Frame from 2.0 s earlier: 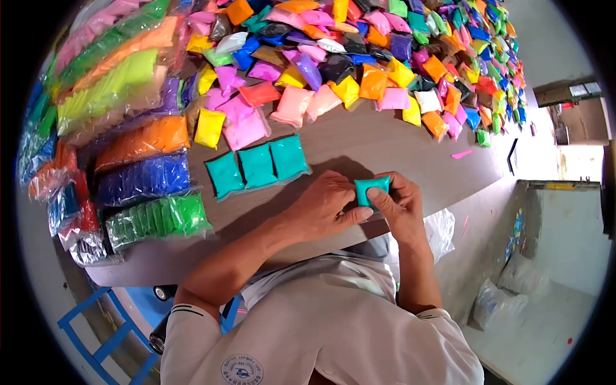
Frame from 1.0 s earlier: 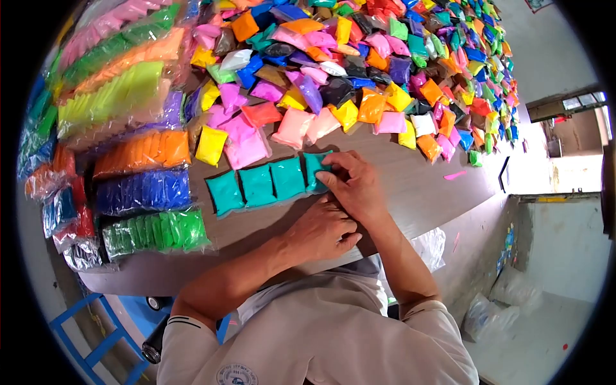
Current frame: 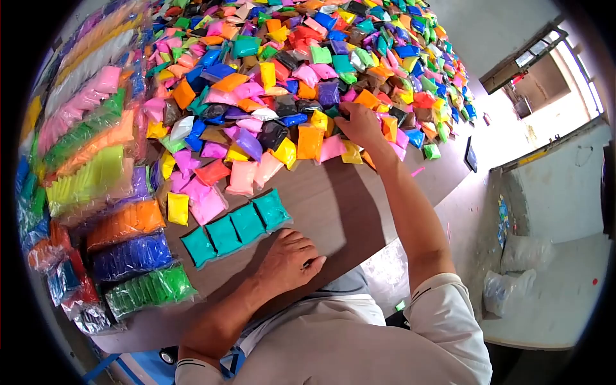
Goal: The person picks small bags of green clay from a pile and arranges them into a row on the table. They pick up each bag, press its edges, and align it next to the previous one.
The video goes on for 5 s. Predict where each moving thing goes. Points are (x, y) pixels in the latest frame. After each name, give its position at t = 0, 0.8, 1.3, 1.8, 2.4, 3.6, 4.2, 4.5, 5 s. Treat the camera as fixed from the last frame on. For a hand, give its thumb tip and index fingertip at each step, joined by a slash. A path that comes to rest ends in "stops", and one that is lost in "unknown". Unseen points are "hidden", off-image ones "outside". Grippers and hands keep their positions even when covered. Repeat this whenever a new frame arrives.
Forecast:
teal clay bag: hidden (354, 129) (330, 237) (327, 240) (329, 238) (326, 235) stops
left hand: (322, 260)/(310, 261) (322, 258)/(312, 259) (320, 258)/(311, 254) (323, 257)/(315, 251) (324, 256)/(314, 248) (322, 255)/(312, 250) (323, 253)/(308, 254) (322, 253)/(307, 254) (322, 251)/(312, 251)
right hand: (339, 118)/(343, 111) (358, 128)/(353, 126) (333, 240)/(331, 225) (322, 238)/(317, 233) (329, 234)/(315, 234) (318, 230)/(312, 225) (318, 230)/(312, 223) (320, 227)/(313, 222) (327, 233)/(320, 232)

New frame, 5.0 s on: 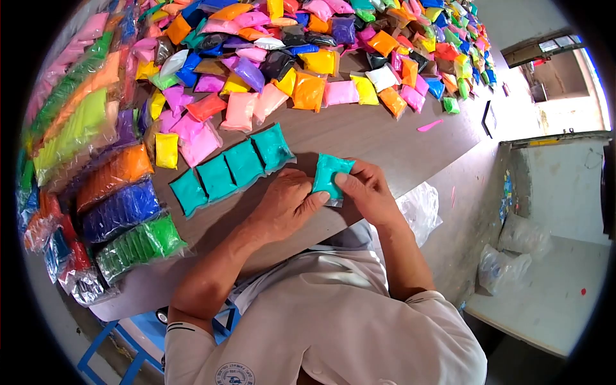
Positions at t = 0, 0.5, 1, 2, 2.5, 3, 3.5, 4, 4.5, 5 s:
teal clay bag: (331, 176) (344, 154) (313, 140) (300, 136) stops
teal clay bag: (361, 3) (361, 3) (361, 3) (361, 3) (361, 3) outside (354, 41) (330, 181) stops
left hand: (329, 197)/(317, 197) (326, 201)/(316, 201) (323, 206)/(313, 206) (322, 206)/(316, 205) (325, 206)/(318, 205) (326, 204)/(315, 206) (325, 203)/(313, 206) (328, 202)/(317, 200) (327, 199)/(326, 189) (328, 202)/(325, 195)
right hand: (337, 176)/(328, 175) (349, 156)/(340, 150) (313, 143)/(314, 134) (301, 148)/(306, 129) (357, 59)/(363, 56) (358, 3)/(371, 2) (354, 46)/(355, 43) (335, 195)/(338, 178) (332, 182)/(326, 182) (331, 188)/(324, 187)

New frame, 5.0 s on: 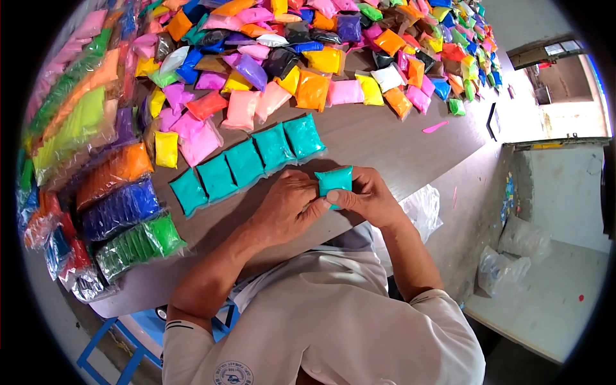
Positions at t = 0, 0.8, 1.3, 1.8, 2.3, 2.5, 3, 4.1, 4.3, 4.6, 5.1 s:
teal clay bag: (334, 184) (335, 187) (342, 181) (343, 182) (347, 183) (367, 152) (334, 130) stops
teal clay bag: (194, 33) (194, 33) (194, 33) (194, 33) (194, 33) (194, 33) (194, 33) (194, 33) (194, 33) (198, 33) (275, 81)
left hand: (330, 205)/(327, 198) (329, 204)/(328, 201) (328, 202)/(315, 206) (332, 206)/(314, 203) (331, 207)/(314, 205) stops
right hand: (333, 191)/(327, 190) (350, 183)/(326, 173) (344, 179)/(340, 175) (339, 186)/(335, 189) (345, 181)/(338, 179) (363, 150)/(361, 150) (335, 130)/(349, 112) (235, 27)/(235, 20) (183, 27)/(182, 17) (203, 38)/(203, 19) (271, 84)/(266, 78)

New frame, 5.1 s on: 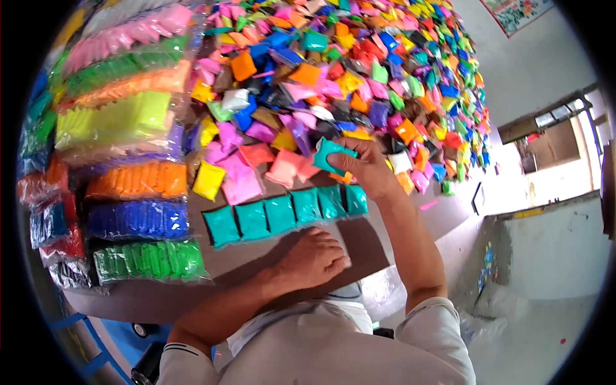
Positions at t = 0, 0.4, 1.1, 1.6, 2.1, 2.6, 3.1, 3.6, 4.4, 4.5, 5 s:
teal clay bag: (333, 157) (369, 239) (355, 246) (353, 243) (385, 206) (381, 199) (372, 198) stops
right hand: (330, 158)/(323, 151) (364, 245)/(359, 239) (360, 244)/(352, 237) (355, 250)/(350, 243) (382, 207)/(391, 211) (374, 206)/(386, 195) (359, 207)/(368, 196) (311, 213)/(314, 193) (308, 112)/(308, 104) (321, 79)/(322, 70) (313, 45)/(316, 28)

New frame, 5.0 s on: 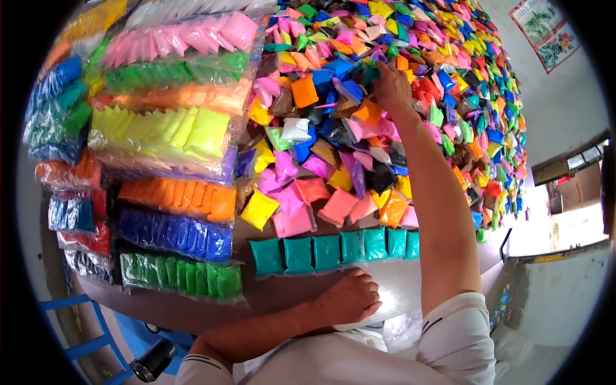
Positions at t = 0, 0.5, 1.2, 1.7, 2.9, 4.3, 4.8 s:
teal clay bag: (371, 74) (406, 186) (395, 289) (396, 291) (392, 290) (396, 284) (396, 285)
left hand: (377, 306)/(370, 303) (385, 302)/(371, 301) (388, 296)/(381, 290) (388, 302)/(381, 296) (384, 302)/(364, 294) (388, 301)/(375, 299) (386, 303)/(376, 299)
right hand: (376, 79)/(380, 60) (404, 190)/(400, 181) (410, 306)/(401, 285) (396, 301)/(391, 286) (398, 288)/(393, 288) (398, 288)/(388, 286) (396, 285)/(389, 281)

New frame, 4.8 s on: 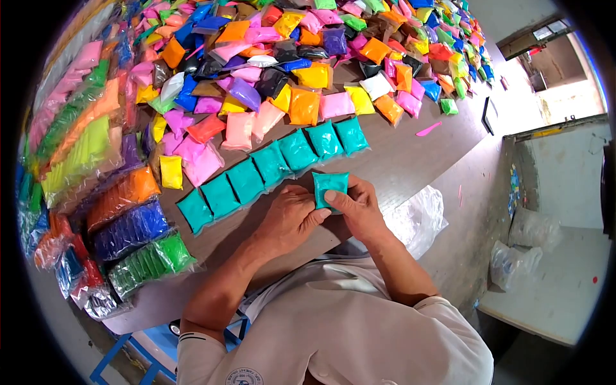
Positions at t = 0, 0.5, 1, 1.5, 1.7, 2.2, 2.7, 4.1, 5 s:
teal clay bag: (330, 190) (330, 190) (362, 180) (381, 133) stops
teal clay bag: hidden hidden hidden hidden hidden hidden hidden (337, 200) (331, 211)
left hand: (330, 215)/(322, 214) (331, 216)/(323, 213) (331, 218)/(321, 218) (329, 217)/(321, 218) (329, 218)/(321, 219) (329, 219)/(322, 220) (329, 219)/(321, 220) (329, 221)/(319, 216) (336, 231)/(321, 219)
right hand: (328, 189)/(320, 187) (333, 200)/(324, 193) (362, 183)/(356, 174) (382, 132)/(393, 126) (378, 136)/(389, 126) (379, 130)/(385, 123) (406, 31)/(410, 26) (338, 220)/(330, 206) (336, 211)/(327, 205)

